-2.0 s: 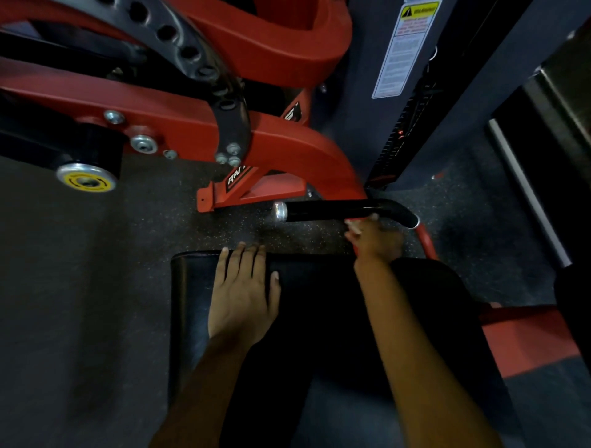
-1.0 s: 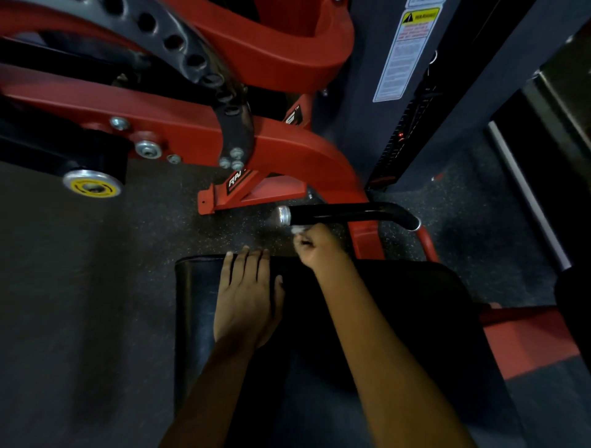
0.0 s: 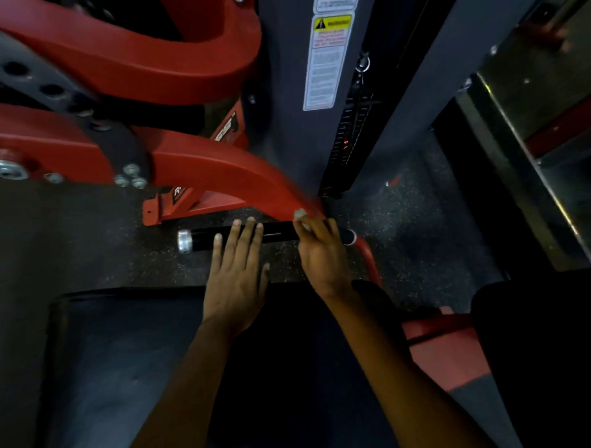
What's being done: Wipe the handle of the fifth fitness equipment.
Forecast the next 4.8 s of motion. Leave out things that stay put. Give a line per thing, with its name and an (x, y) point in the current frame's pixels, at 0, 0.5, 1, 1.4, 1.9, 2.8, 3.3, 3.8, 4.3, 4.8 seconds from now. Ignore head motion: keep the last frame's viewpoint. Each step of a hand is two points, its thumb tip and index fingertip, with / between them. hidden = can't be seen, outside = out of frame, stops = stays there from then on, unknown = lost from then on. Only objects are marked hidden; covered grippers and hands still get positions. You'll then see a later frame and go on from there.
small crumpled white wipe: (300, 215) (341, 224) (331, 223) (318, 226) (349, 236) (322, 225) (333, 229) (344, 233) (353, 236) (327, 243)
right hand: (304, 241)/(299, 220) (357, 232)/(348, 221) (335, 223)/(335, 218) (317, 232)/(315, 228) (357, 229)/(358, 238) (324, 221)/(321, 220) (339, 220)/(328, 219) (343, 222)/(333, 222) (352, 232)/(356, 236) (329, 248)/(327, 241)

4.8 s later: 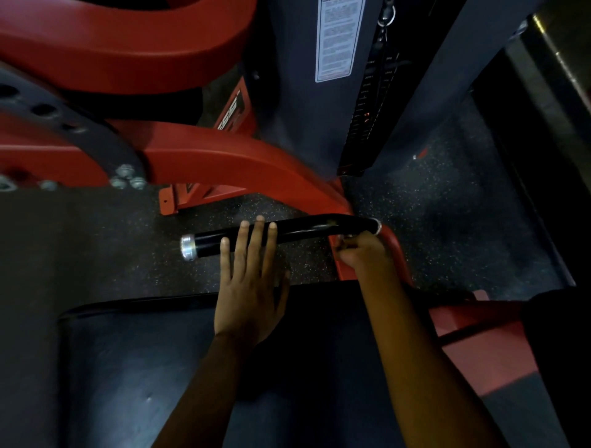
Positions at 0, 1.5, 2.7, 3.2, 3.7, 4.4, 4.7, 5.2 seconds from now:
small crumpled white wipe: (347, 237) outside outside outside outside outside outside outside
left hand: (283, 271)/(265, 224) outside outside outside outside outside outside outside
right hand: (350, 243)/(347, 236) outside outside outside outside outside outside outside

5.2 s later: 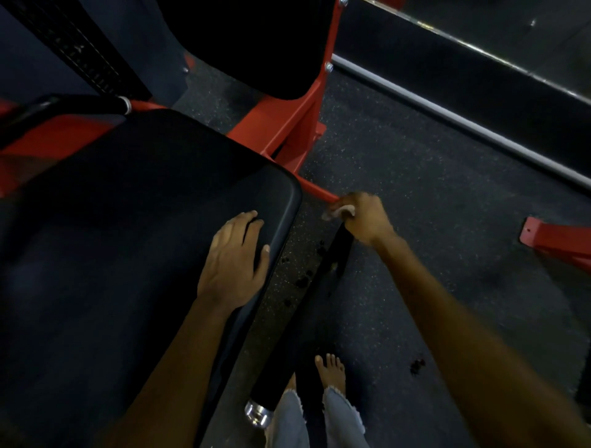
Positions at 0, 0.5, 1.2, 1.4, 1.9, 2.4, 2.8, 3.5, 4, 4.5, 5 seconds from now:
small crumpled white wipe: (340, 212) hidden hidden hidden (356, 248) (346, 275) (358, 245) (322, 278) outside (339, 253) (264, 377)
left hand: (265, 244)/(258, 223) (264, 244)/(256, 224) (264, 245)/(257, 223) (264, 245)/(256, 223) (265, 244)/(256, 222) (266, 246)/(257, 224) (263, 245)/(257, 222) (230, 322)/(229, 283) (213, 341)/(217, 305) (210, 348)/(216, 308) (211, 347)/(217, 309)
right hand: (342, 216)/(329, 213) (324, 246)/(320, 261) (336, 229)/(330, 232) (339, 214)/(337, 218) (353, 255)/(345, 243) (342, 283)/(330, 273) (359, 251)/(351, 243) (332, 310)/(318, 285) outside (340, 273)/(336, 260) (268, 405)/(261, 384)

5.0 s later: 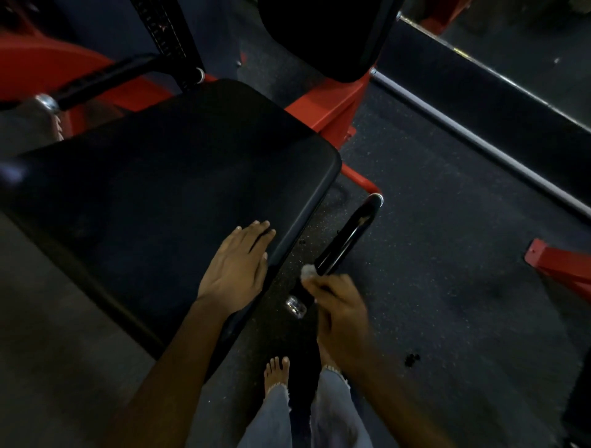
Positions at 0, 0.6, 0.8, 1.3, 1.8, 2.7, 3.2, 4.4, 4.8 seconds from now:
small crumpled white wipe: (308, 272) hidden hidden hidden hidden (351, 253) (326, 282) (310, 318) (293, 300)
left hand: (264, 252)/(268, 231) (247, 241)/(248, 215) (247, 242)/(247, 216) (247, 241)/(248, 217) (247, 242)/(248, 217) (259, 240)/(265, 215) (260, 239)/(264, 217) (259, 240)/(265, 216) (254, 240)/(262, 217)
right hand: (310, 290)/(304, 279) (368, 219)/(352, 215) (350, 231)/(331, 227) (293, 306)/(280, 310) (360, 228)/(346, 226) (352, 255)/(340, 262) (337, 279)/(331, 272) (314, 319)/(307, 307) (287, 307)/(286, 298)

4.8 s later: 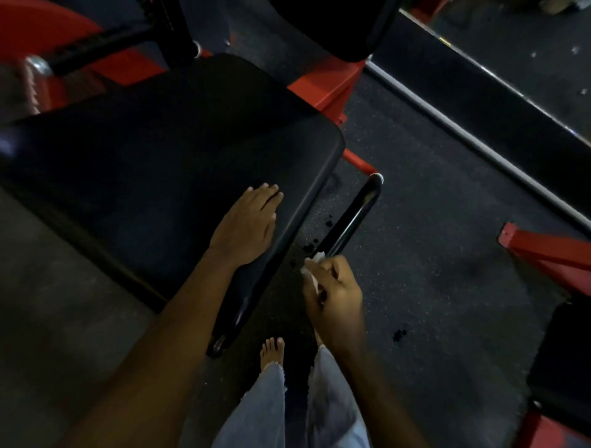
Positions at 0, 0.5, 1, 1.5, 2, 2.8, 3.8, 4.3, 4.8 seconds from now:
small crumpled white wipe: (314, 266) (308, 272) (317, 284) (306, 265) (193, 173) (26, 35) (18, 62) (44, 75) (20, 21)
left hand: (270, 212)/(276, 190) (268, 212)/(274, 192) (268, 213)/(275, 192) (268, 213)/(274, 192) (211, 206)/(204, 189) (64, 148)/(39, 129) (52, 129)/(24, 113) (52, 130)/(23, 114) (34, 115)/outside
right hand: (309, 273)/(307, 264) (313, 272)/(311, 266) (318, 311)/(313, 294) (308, 292)/(298, 279) (291, 258)/(288, 255) (36, 33)/(23, 35) (22, 62)/(29, 67) (45, 71)/(44, 80) (28, 5)/(17, 27)

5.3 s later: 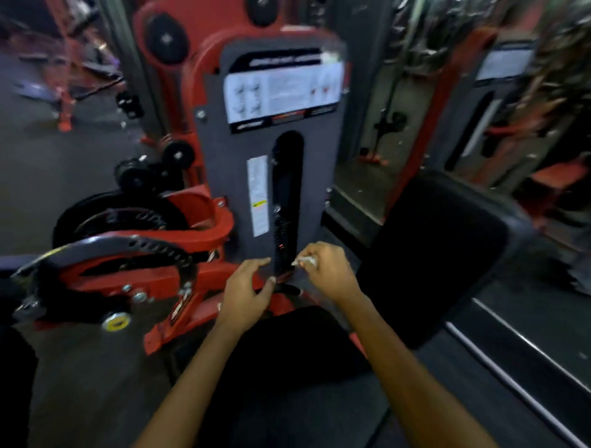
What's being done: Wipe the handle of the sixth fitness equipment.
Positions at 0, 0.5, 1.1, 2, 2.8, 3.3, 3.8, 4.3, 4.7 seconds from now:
small crumpled white wipe: (305, 261) outside hidden hidden hidden hidden hidden hidden hidden
left hand: (282, 279)/(279, 264) outside unknown
right hand: (312, 261)/(305, 262) outside unknown

